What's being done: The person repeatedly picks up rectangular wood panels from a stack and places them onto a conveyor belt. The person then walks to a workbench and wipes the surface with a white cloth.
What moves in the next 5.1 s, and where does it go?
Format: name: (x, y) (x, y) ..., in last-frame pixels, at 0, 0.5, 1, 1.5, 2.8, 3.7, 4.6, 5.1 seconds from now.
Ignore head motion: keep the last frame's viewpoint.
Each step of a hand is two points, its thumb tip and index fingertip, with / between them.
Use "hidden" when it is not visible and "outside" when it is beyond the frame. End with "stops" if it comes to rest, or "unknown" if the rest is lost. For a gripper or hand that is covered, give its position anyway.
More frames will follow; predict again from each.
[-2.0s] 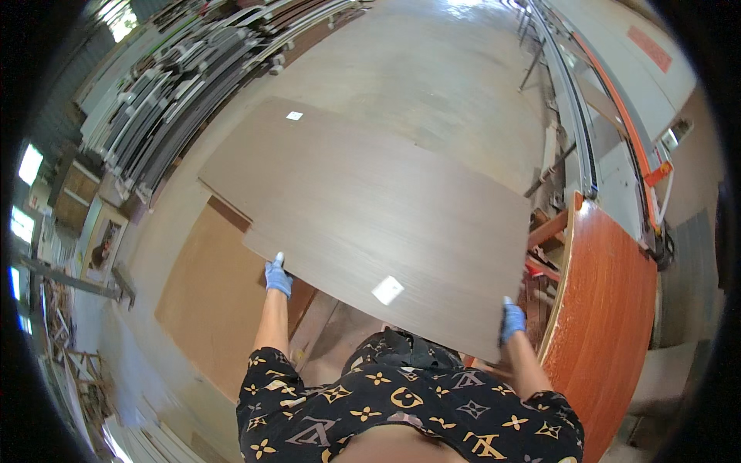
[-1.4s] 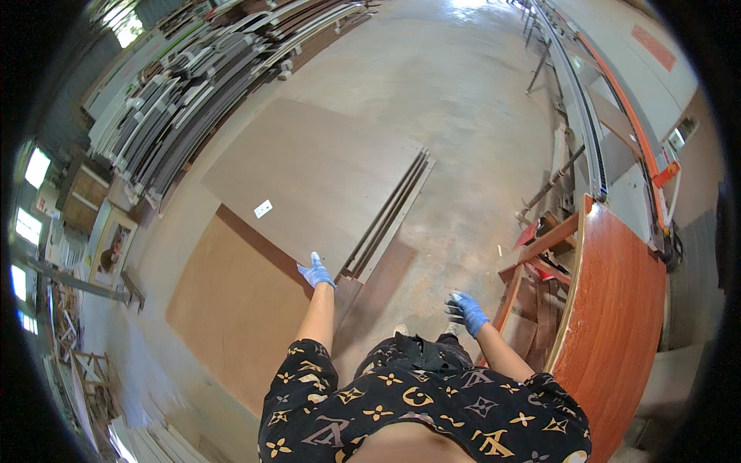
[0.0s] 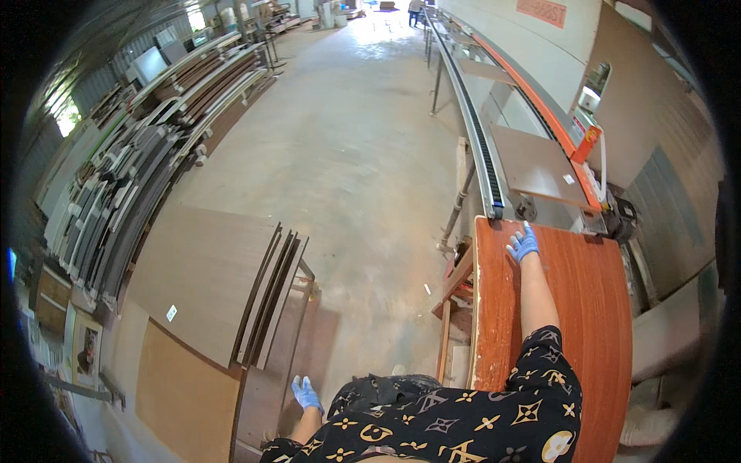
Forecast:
grey-brown wood panel: (538, 166) (544, 192) (554, 235) (522, 334) (214, 291) (207, 272) stops
grey-brown wood panel: (484, 72) (484, 72) (484, 72) (484, 72) (484, 72) (484, 72) (556, 209) (539, 306)
left hand: (307, 378)/(299, 375) (301, 396)/(295, 394) (314, 366)/(309, 362) (438, 339)/(434, 332) (213, 341)/(210, 333) (340, 356)/(337, 346) (344, 373)/(338, 367) (429, 337)/(425, 330)
right hand: (527, 221)/(519, 228) (529, 219)/(520, 221) (542, 290)/(535, 293) (567, 376)/(582, 379) (292, 304)/(296, 301) (522, 248)/(516, 248) (553, 249)/(545, 252) (573, 340)/(585, 339)

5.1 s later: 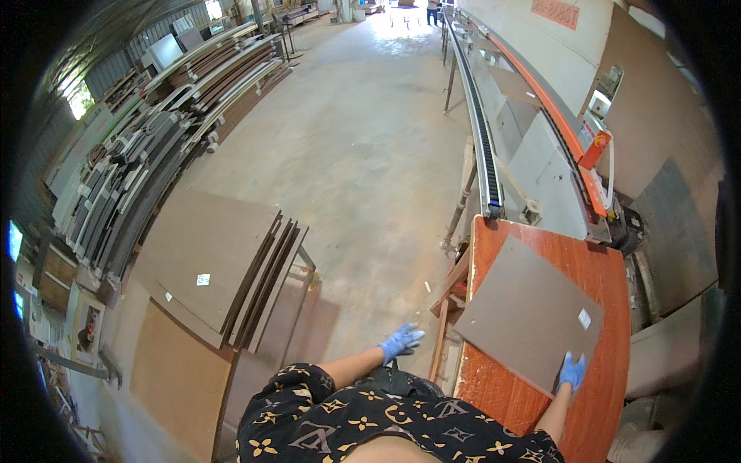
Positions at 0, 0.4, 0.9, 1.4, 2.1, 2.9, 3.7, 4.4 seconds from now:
grey-brown wood panel: (533, 313) (523, 334) (430, 321) (256, 277) (210, 253) (202, 248) stops
grey-brown wood panel: hidden (507, 105) (507, 105) (507, 105) (507, 105) (507, 105) (571, 217) (473, 360)
left hand: (420, 334)/(419, 327) (460, 335)/(460, 339) (346, 318)/(350, 324) (182, 294)/(178, 293) (243, 298)/(232, 281) (315, 320)/(304, 304) (337, 332)/(327, 320) (391, 377)/(396, 366)
right hand: (568, 352)/(581, 353) (576, 378)/(587, 383) (532, 349)/(525, 348) (345, 286)/(349, 286) (384, 341)/(382, 342) (527, 255)/(523, 258) (573, 273)/(565, 276) (515, 403)/(533, 402)

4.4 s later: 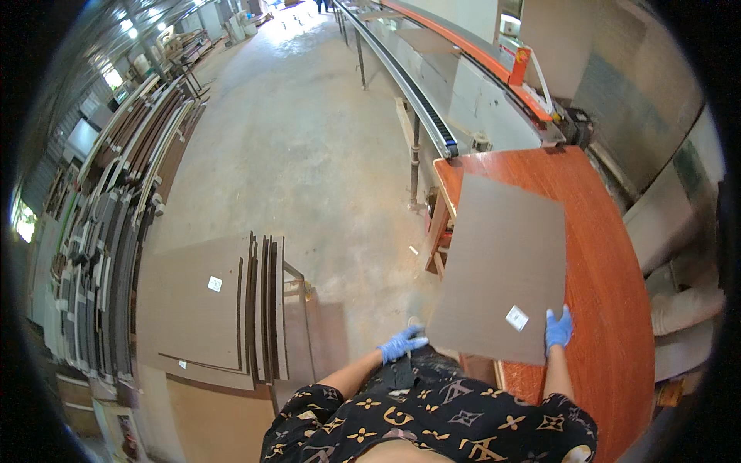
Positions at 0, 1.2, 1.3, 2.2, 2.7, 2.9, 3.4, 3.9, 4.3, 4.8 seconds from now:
grey-brown wood panel: (504, 266) (217, 434) outside (221, 427) (224, 436) stops
grey-brown wood panel: (426, 42) (426, 42) (426, 42) (426, 42) (426, 42) (426, 42) (527, 129) (523, 231) (477, 320) (325, 427)
left hand: (425, 339)/(423, 328) outside outside outside (337, 357)/(334, 350) (344, 350)/(340, 344) (356, 364)/(350, 360) (369, 369)/(366, 362) (443, 383)/(444, 379) (278, 459)/(285, 446)
right hand: (546, 312)/(561, 305) (250, 413)/(251, 409) (254, 444)/(253, 441) (299, 378)/(296, 380) (509, 202)/(501, 203) (523, 181)/(512, 180) (533, 173)/(527, 179) (493, 311)/(488, 314) (521, 356)/(538, 342) (409, 399)/(398, 393)

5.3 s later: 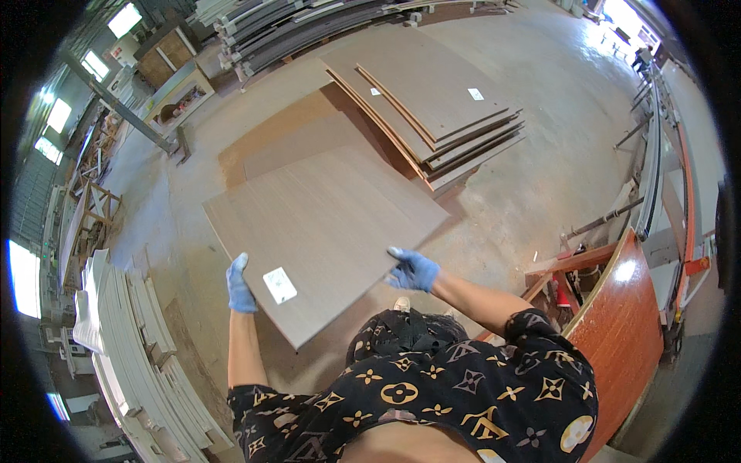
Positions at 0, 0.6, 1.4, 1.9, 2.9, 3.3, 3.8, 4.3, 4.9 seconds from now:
grey-brown wood panel: (324, 231) (323, 174) (320, 161) stops
grey-brown wood panel: (693, 170) (693, 170) (693, 170) (670, 260) (632, 285) (595, 210) (482, 101) (487, 73) (505, 85)
left hand: (245, 255)/(256, 246) (317, 204)/(321, 209) (490, 240)/(485, 237) (493, 237)/(488, 234) (583, 282)/(578, 288) (540, 191)/(536, 196) (443, 106)/(421, 93) (469, 152)/(463, 134) (509, 220)/(510, 209)
right hand: (395, 251)/(388, 254) (500, 253)/(493, 254) (649, 270)/(637, 271) (648, 268)/(644, 266) (599, 381)/(602, 389) (608, 285)/(604, 282) (526, 173)/(519, 174) (615, 256)/(613, 260) (650, 260)/(644, 258)

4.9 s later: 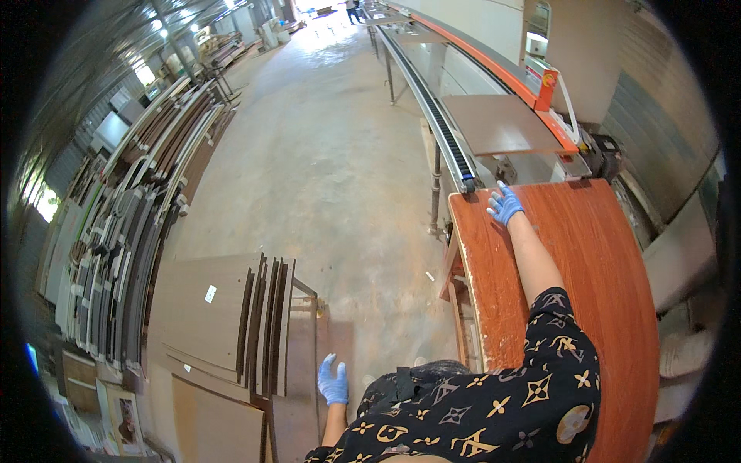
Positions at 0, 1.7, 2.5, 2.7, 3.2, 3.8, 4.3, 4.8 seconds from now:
grey-brown wood panel: (501, 124) (514, 297) (252, 317) (207, 324) (195, 313) stops
left hand: (343, 365)/(334, 357) (453, 317)/(457, 319) (197, 360)/(196, 360) (240, 354)/(220, 349) (256, 356)/(236, 344) (360, 358)/(345, 343) (371, 368)/(354, 360) (366, 386)/(349, 381)
right hand: (503, 183)/(497, 186) (581, 322)/(596, 318) (326, 290)/(328, 283) (307, 357)/(304, 353) (432, 293)/(431, 293) (508, 241)/(504, 239) (511, 179)/(503, 186) (501, 164)/(488, 174)

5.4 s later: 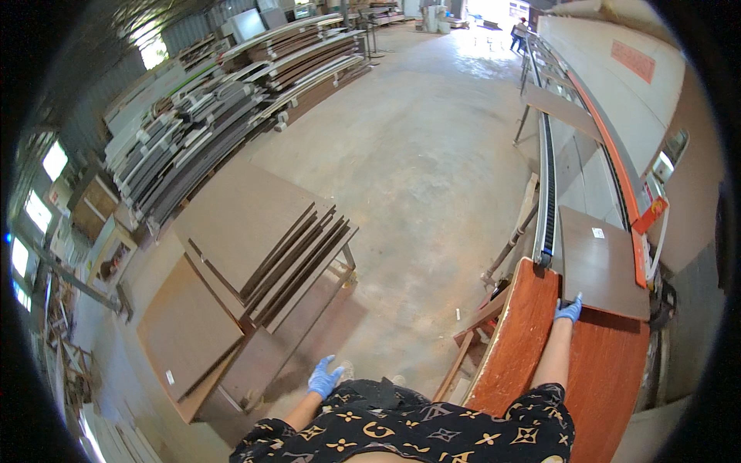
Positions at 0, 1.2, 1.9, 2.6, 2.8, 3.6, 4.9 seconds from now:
grey-brown wood panel: (602, 264) (454, 366) (248, 235) (244, 215) (242, 215) (244, 223) (244, 223)
large grey-brown wood panel: (562, 112) (562, 112) (562, 112) (562, 112) (562, 112) (577, 232) (476, 387)
left hand: (343, 370)/(331, 357) (400, 320)/(406, 327) (260, 270)/(249, 254) (265, 266)/(255, 247) (273, 272)/(262, 251) (335, 362)/(329, 346) (397, 370)/(404, 374)
right hand: (583, 292)/(575, 292) (553, 411)/(554, 404) (339, 289)/(343, 284) (486, 350)/(484, 349) (505, 343)/(502, 345) (545, 288)/(552, 276) (525, 462)/outside

